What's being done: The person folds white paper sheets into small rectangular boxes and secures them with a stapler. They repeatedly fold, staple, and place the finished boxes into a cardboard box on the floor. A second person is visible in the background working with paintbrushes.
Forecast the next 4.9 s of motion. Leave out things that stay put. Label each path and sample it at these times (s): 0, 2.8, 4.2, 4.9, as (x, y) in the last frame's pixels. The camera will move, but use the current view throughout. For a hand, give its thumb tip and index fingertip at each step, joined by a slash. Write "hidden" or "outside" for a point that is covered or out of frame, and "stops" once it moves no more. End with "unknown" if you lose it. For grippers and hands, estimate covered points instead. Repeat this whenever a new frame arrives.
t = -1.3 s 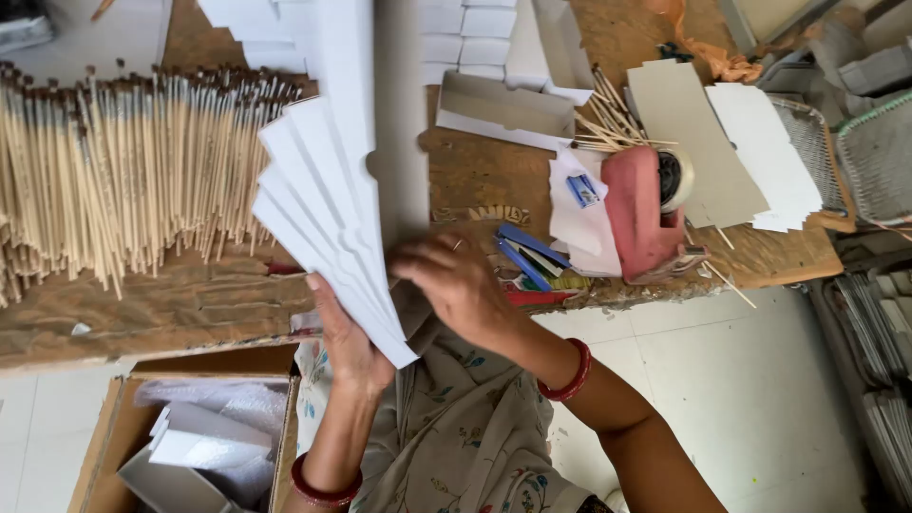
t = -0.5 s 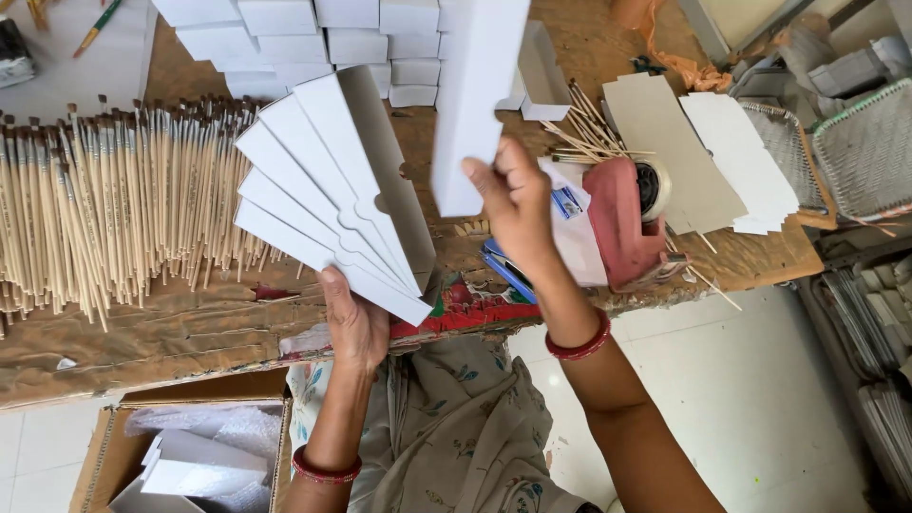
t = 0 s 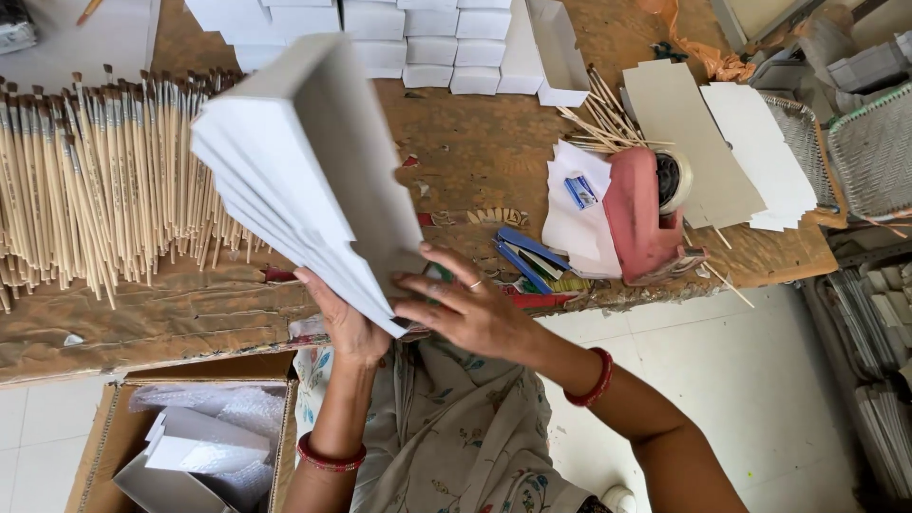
bundle of flat box blanks: hidden hidden (388, 220) (434, 290)
blue stapler: (532, 259) (532, 259) (564, 247) (560, 239)
left hand: (300, 274)/(347, 238) (347, 272)/(376, 240) (305, 294)/(294, 263) (361, 310)/(334, 280)

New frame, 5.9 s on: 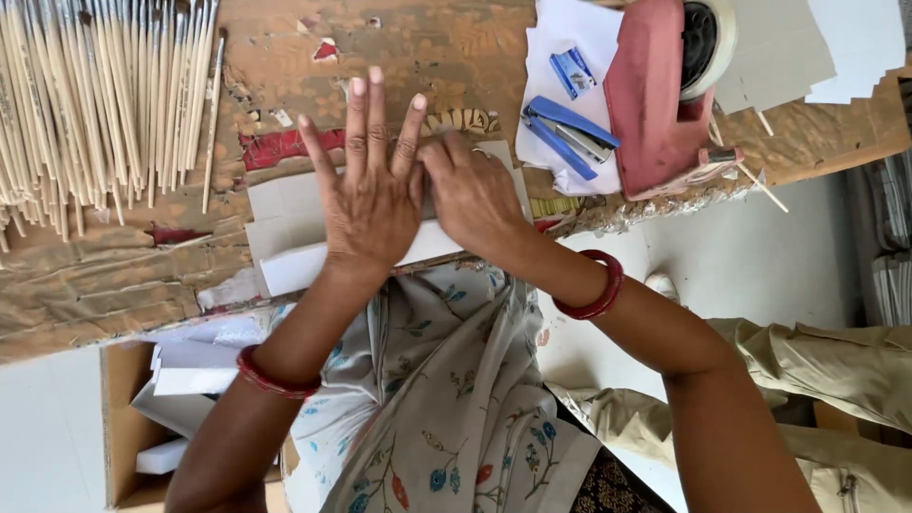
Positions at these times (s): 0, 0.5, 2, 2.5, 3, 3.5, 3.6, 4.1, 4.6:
bundle of flat box blanks: (385, 217) (393, 194) (406, 155) (395, 250) (383, 211) (384, 206) (389, 209) (402, 183) (378, 165)
left hand: (413, 157)/(397, 87) (409, 267)/(423, 253) (404, 309)/(451, 263) (297, 343)/(318, 311) (413, 224)/(419, 175) (360, 149)/(322, 62) (366, 174)/(331, 86) (334, 220)/(351, 199) (345, 259)/(358, 230)
right hand: (436, 175)/(436, 158) (470, 316)/(466, 276) (452, 262)/(449, 249) (472, 286)/(454, 254) (433, 225)/(451, 213) (431, 187)/(438, 175) (454, 205)/(473, 200) (433, 327)/(405, 279) (425, 294)/(385, 266)

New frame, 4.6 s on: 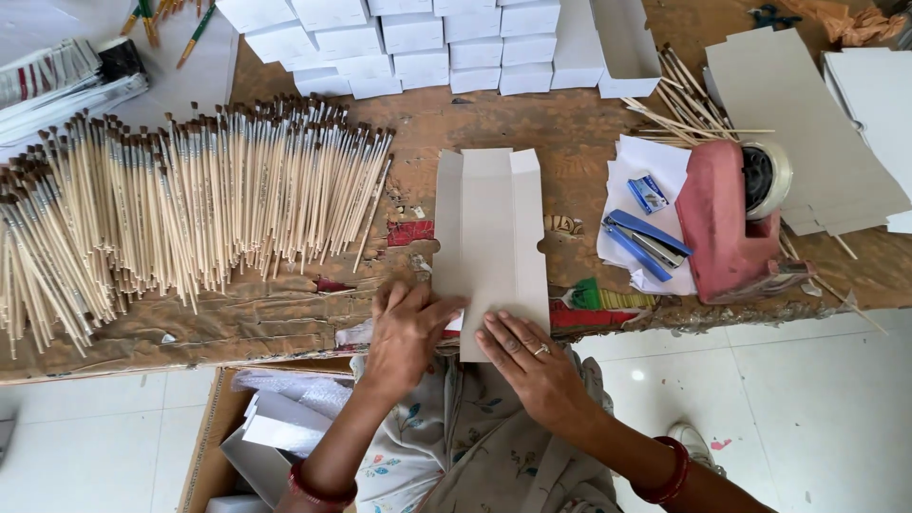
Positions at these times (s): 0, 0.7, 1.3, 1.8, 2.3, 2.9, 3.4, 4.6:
bundle of flat box blanks: (490, 249) (490, 240) (492, 404) (472, 403) (464, 399) (452, 395) (440, 391) (440, 391)
white folded paper box: hidden hidden hidden hidden hidden (497, 353) (583, 369) (531, 363)
left hand: (448, 321)/(461, 299) (446, 301)/(444, 250) (451, 392)/(452, 387) (456, 382)/(462, 365) (438, 362)/(440, 338) (465, 442)/(471, 424) (533, 380)/(511, 356) (526, 371)/(522, 360)
right hand: (510, 360)/(482, 328) (516, 364)/(505, 324) (491, 505)/(470, 484) (479, 391)/(464, 374) (497, 375)/(489, 358) (572, 357)/(584, 316) (655, 342)/(615, 306) (553, 348)/(549, 313)

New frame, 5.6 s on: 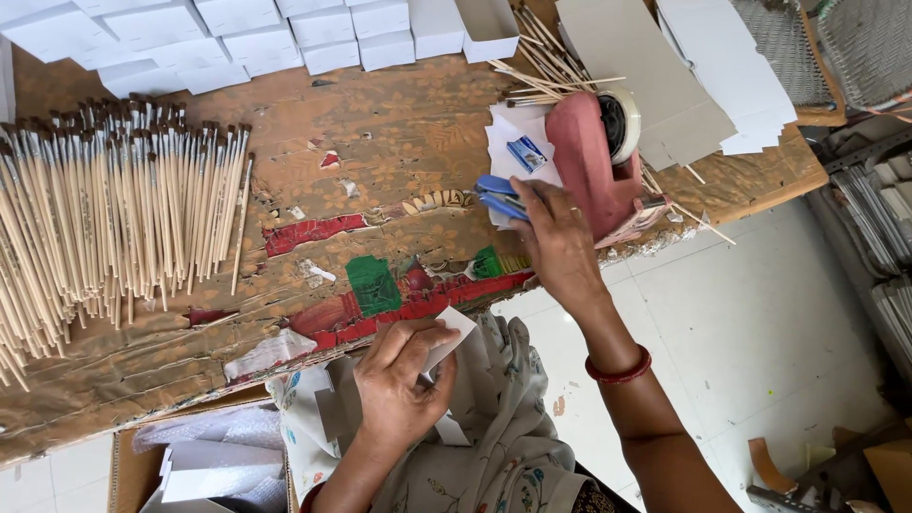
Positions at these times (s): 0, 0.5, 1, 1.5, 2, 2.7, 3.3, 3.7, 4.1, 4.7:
blue stapler: (504, 198) (485, 219) (528, 352) (530, 345) (524, 367) (510, 230) (495, 229) (495, 229) (495, 229) (472, 256)
white folded paper box: (442, 349) (443, 343) (452, 339) (448, 340) (464, 355) (412, 279) (413, 309) (430, 317) (440, 322) (453, 343)
left hand: (444, 349)/(448, 332) (445, 354)/(444, 331) (458, 358)/(454, 330) (466, 386)/(446, 324) (476, 387)/(446, 326) (358, 375)/(324, 342) (442, 336)/(407, 321) (430, 342)/(431, 325) (448, 338)/(443, 329) (453, 356)/(456, 344)
right hand: (515, 227)/(514, 181) (493, 271)/(488, 240) (466, 337)/(489, 307) (467, 348)/(484, 310) (463, 364)/(474, 332) (536, 232)/(534, 181) (447, 305)/(438, 297) (452, 316)/(443, 279) (474, 298)/(457, 270) (477, 275)/(485, 229)

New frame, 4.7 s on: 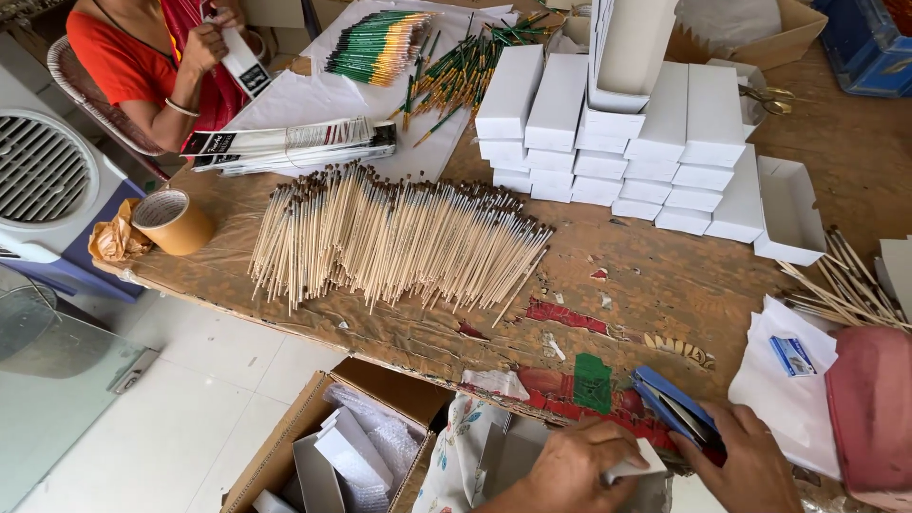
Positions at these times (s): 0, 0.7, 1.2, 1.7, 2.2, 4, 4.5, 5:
bundle of flat box blanks: (513, 459) (513, 459) (513, 459) (513, 459) (513, 459) (580, 469) (518, 461) (518, 461)
blue stapler: (678, 412) outside (695, 498) outside (779, 380) (781, 388) stops
white folded paper box: (636, 467) (614, 466) (608, 461) (613, 469) (609, 412) (590, 284) stops
white folded paper box: hidden hidden hidden hidden hidden (555, 512) (740, 451) (640, 403)
left hand: (630, 481)/(638, 469) (614, 481)/(625, 461) outside/(623, 436) (616, 504)/(619, 439) (568, 401)/(546, 348) (545, 453)/(557, 440) (658, 453)/(623, 433) (618, 413)/(612, 406)
right hand: (676, 433)/(702, 395) (630, 482)/(655, 462) (636, 470)/(655, 447) (614, 481)/(639, 461) (734, 408)/(781, 378) outside/(597, 506) (763, 419)/(708, 405) (671, 482)/(669, 450)

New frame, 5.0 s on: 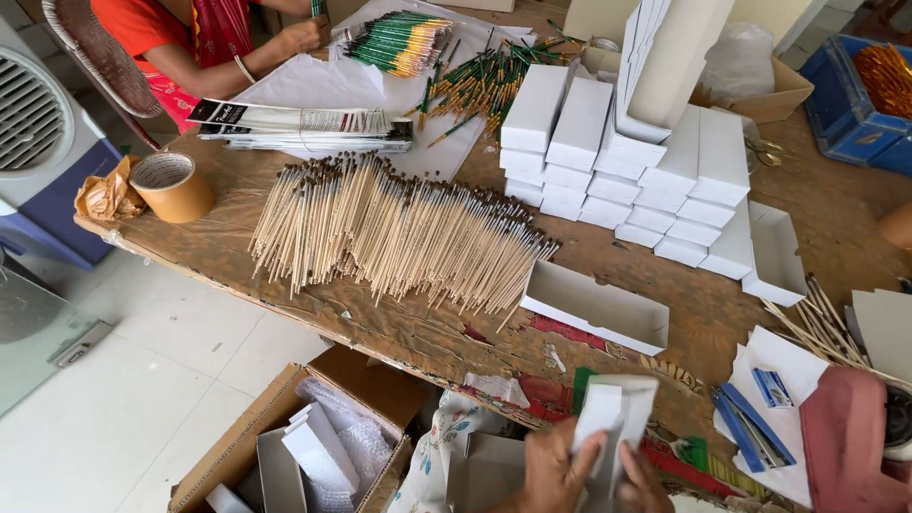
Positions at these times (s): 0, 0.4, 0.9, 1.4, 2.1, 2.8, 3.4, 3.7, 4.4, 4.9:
blue stapler: (752, 427) (752, 427) (752, 427) (752, 427) (686, 419) (683, 432) outside outside (718, 443) (694, 413)
white folded paper box: (613, 425) (625, 437) (628, 449) (623, 484) (635, 483) (627, 484) (647, 495) (646, 498) (592, 492) (640, 465)
left hand: (605, 435)/(598, 428) (631, 478)/(609, 405) (623, 490)/(611, 467) (618, 472)/(620, 460) (628, 481)/(632, 474) (628, 496)/(638, 475) outside/(657, 489) outside/(655, 475) (578, 477)/(568, 442) outside/(599, 496)
right hand: (627, 503)/(627, 471) (651, 450)/(650, 410) (639, 466)/(644, 431) (690, 458)/(685, 429) (687, 435)/(684, 396) (689, 463)/(695, 437) (652, 503)/(685, 489) (662, 507)/(687, 485) (670, 470)/(704, 434) (664, 470)/(687, 434)

